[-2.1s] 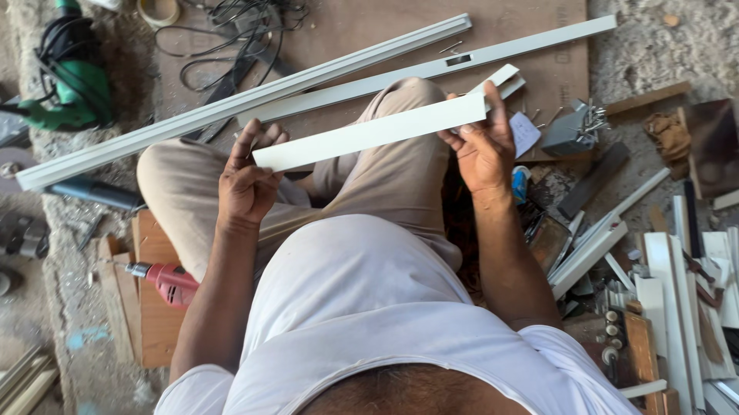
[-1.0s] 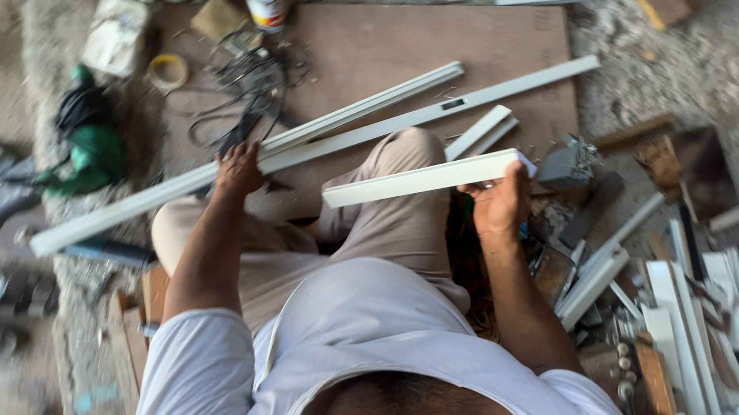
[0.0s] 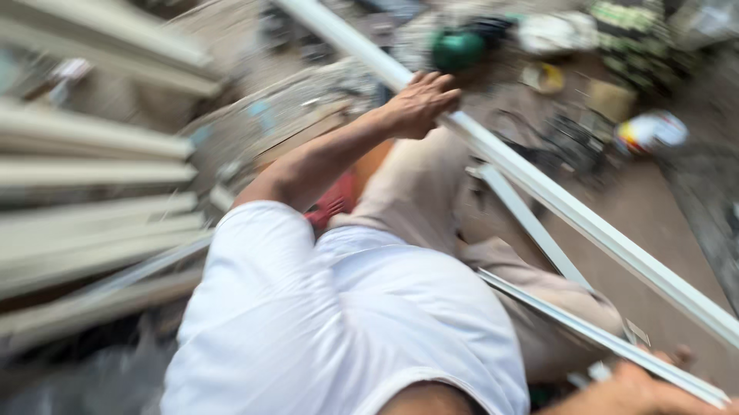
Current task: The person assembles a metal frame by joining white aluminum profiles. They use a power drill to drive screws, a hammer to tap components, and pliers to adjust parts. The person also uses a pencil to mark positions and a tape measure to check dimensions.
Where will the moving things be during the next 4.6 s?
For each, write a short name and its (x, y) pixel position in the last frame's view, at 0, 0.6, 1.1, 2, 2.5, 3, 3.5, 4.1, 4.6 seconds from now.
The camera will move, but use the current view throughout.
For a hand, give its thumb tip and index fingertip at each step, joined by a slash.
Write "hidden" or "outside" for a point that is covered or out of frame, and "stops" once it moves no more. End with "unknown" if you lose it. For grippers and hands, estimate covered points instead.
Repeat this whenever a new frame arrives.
short white aluminum profile: (600, 335) (620, 324) (636, 348) (663, 334) (671, 295) (564, 252) (555, 244) (589, 239) (627, 262)
long white grooved aluminum profile: (491, 150) (451, 168) (503, 204) (505, 182) (531, 184) (497, 176) (484, 165) (489, 163) (502, 163)
left hand: (433, 124)/(451, 107) (367, 129)/(378, 112) (388, 146)/(401, 133) (636, 298)/(668, 274) (629, 257)/(659, 226) (589, 256)/(615, 236) (573, 242)/(598, 221) (588, 231)/(594, 216) (624, 244)/(631, 234)
right hand: outside/(707, 367) outside/(718, 338) outside outside outside/(702, 287) (598, 255)/(591, 235) (565, 240)/(572, 223) (590, 240)/(612, 223) (631, 260)/(649, 250)

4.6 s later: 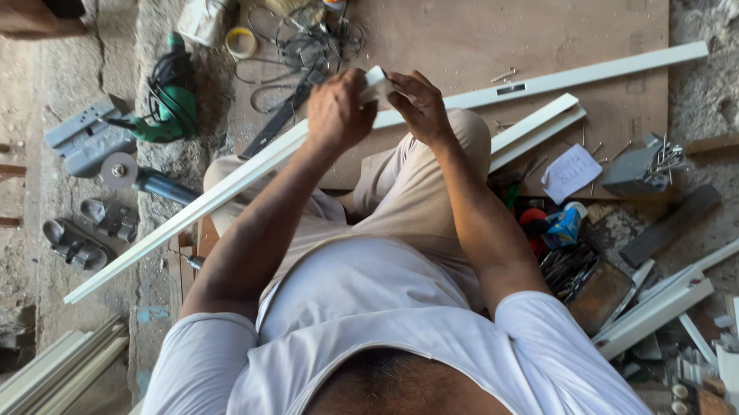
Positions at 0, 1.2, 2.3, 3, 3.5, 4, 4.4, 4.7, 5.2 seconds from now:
short white aluminum profile: (390, 99) (398, 85) (395, 86) (412, 84) (419, 76) (419, 64) (413, 72) (404, 81) (395, 98)
long white grooved aluminum profile: (227, 188) (228, 171) (238, 166) (271, 147) (268, 139) (263, 134) (245, 147) (226, 164) (215, 177)
long silver screw: hidden hidden hidden hidden hidden hidden (505, 69) (490, 70) (402, 46)
left hand: (367, 100)/(360, 90) (382, 88)/(386, 49) (382, 85)/(388, 44) (376, 83)/(384, 46) (384, 74)/(389, 36) (390, 66)/(394, 24) (386, 73)/(390, 30) (381, 84)/(383, 41) (377, 96)/(373, 40)
right hand: (388, 97)/(387, 76) (401, 70)/(396, 61) (400, 77)/(396, 61) (539, 141)/(539, 144) (543, 138)/(553, 142) (564, 102)/(568, 102) (500, 76)/(502, 67) (479, 86)/(488, 81) (397, 60)/(407, 20)

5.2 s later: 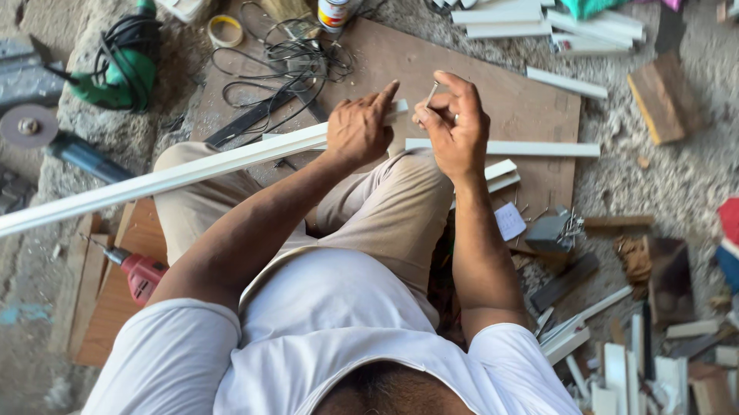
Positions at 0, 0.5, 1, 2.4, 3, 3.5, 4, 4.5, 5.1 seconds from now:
long white grooved aluminum profile: (191, 171) (176, 178) (176, 178) (173, 180) (178, 187) (194, 183) (190, 183) (192, 182) (182, 182)
long silver screw: (431, 97) (391, 100) (390, 108) hidden hidden hidden hidden hidden hidden
left hand: (382, 130)/(392, 80) (381, 129)/(376, 64) (381, 132)/(374, 65) (383, 124)/(375, 61) (381, 123)/(383, 105) (382, 126)/(383, 110) (382, 125)/(384, 112) (383, 125)/(385, 110) (391, 134)/(390, 107)
right hand: (422, 107)/(442, 77) (391, 96)/(395, 83) (390, 108)/(390, 104) (395, 119)/(395, 98) (381, 135)/(402, 118) (380, 138)/(403, 122) (379, 136)/(404, 120) (379, 136)/(404, 119) (389, 131)/(405, 119)

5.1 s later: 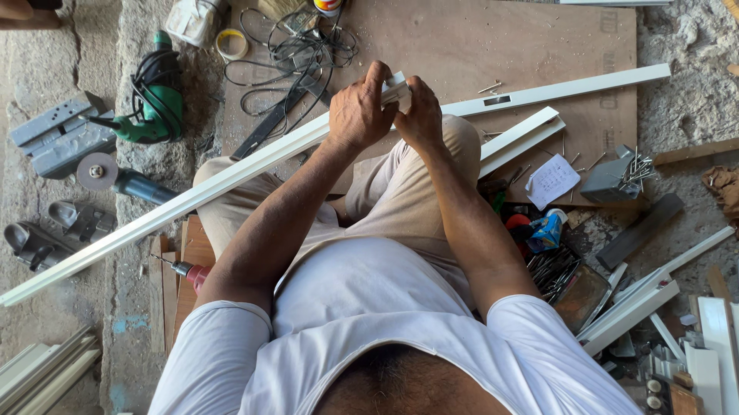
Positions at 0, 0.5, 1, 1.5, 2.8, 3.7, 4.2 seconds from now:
long white grooved aluminum profile: (203, 191) (212, 185) (199, 195) (201, 191) (265, 154) (203, 191) (227, 175)
long silver screw: hidden (385, 74) hidden hidden (361, 66) hidden hidden
black and red cordless drill: hidden hidden hidden hidden (487, 246) (565, 176) (475, 179)
left hand: (389, 103)/(381, 76) (387, 97)/(383, 46) (383, 97)/(363, 27) (381, 91)/(360, 28) (352, 92)/(354, 38) (392, 96)/(371, 27) (367, 73)/(365, 65)
right hand: (392, 100)/(406, 84) (389, 99)/(400, 73) (378, 70)/(381, 69) (377, 70)/(379, 70) (481, 271)/(510, 248) (534, 204)/(547, 194) (458, 205)/(478, 214)

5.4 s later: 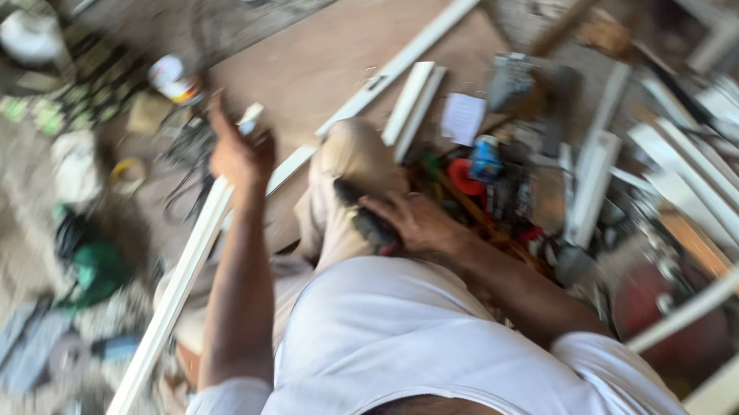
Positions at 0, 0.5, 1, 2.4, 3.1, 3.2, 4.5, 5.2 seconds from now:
long white grooved aluminum profile: (185, 271) (191, 250) (183, 262) (156, 325) (162, 314) (163, 313) (169, 304) (166, 303)
black and red cordless drill: (369, 221) (367, 220) (366, 215) (380, 176) (238, 57) (226, 55) hidden (116, 99)
left hand: (258, 136)/(216, 99) (254, 130)/(224, 89) (237, 124)/(213, 91) (275, 130)/(223, 87) (273, 130)/(218, 92) (274, 130)/(220, 92) (278, 127)/(243, 109) (277, 126)/(232, 107)
right hand: (393, 237)/(363, 197) (384, 239)/(358, 195) (387, 245)/(358, 196) (398, 204)/(374, 154) (279, 83)/(236, 22) (270, 81)/(229, 19) unknown

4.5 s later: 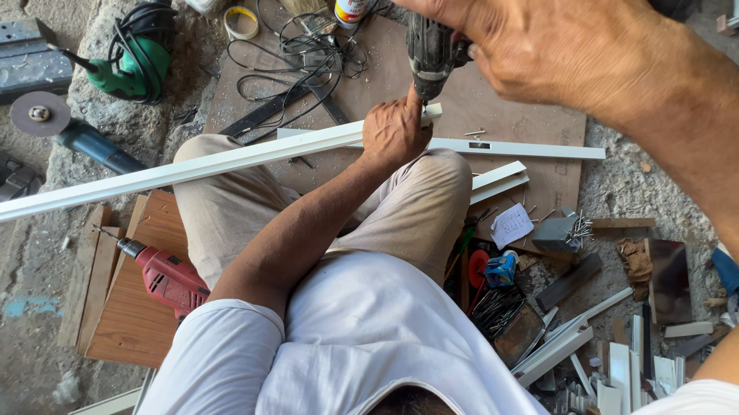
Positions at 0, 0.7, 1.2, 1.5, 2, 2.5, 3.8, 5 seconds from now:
long white grooved aluminum profile: (211, 165) (213, 162) (218, 161) (218, 162) (222, 160) (225, 159) (217, 162) (239, 169)
black and red cordless drill: hidden (437, 23) (438, 36) (439, 39) (438, 47) (441, 45) hidden (430, 255)
left hand: (424, 123)/(417, 87) (424, 122)/(411, 78) (425, 122)/(412, 95) (425, 122)/(412, 95) (425, 121)/(411, 95) (427, 122)/(410, 89) (422, 126)/(415, 103) (412, 131)/(431, 87)

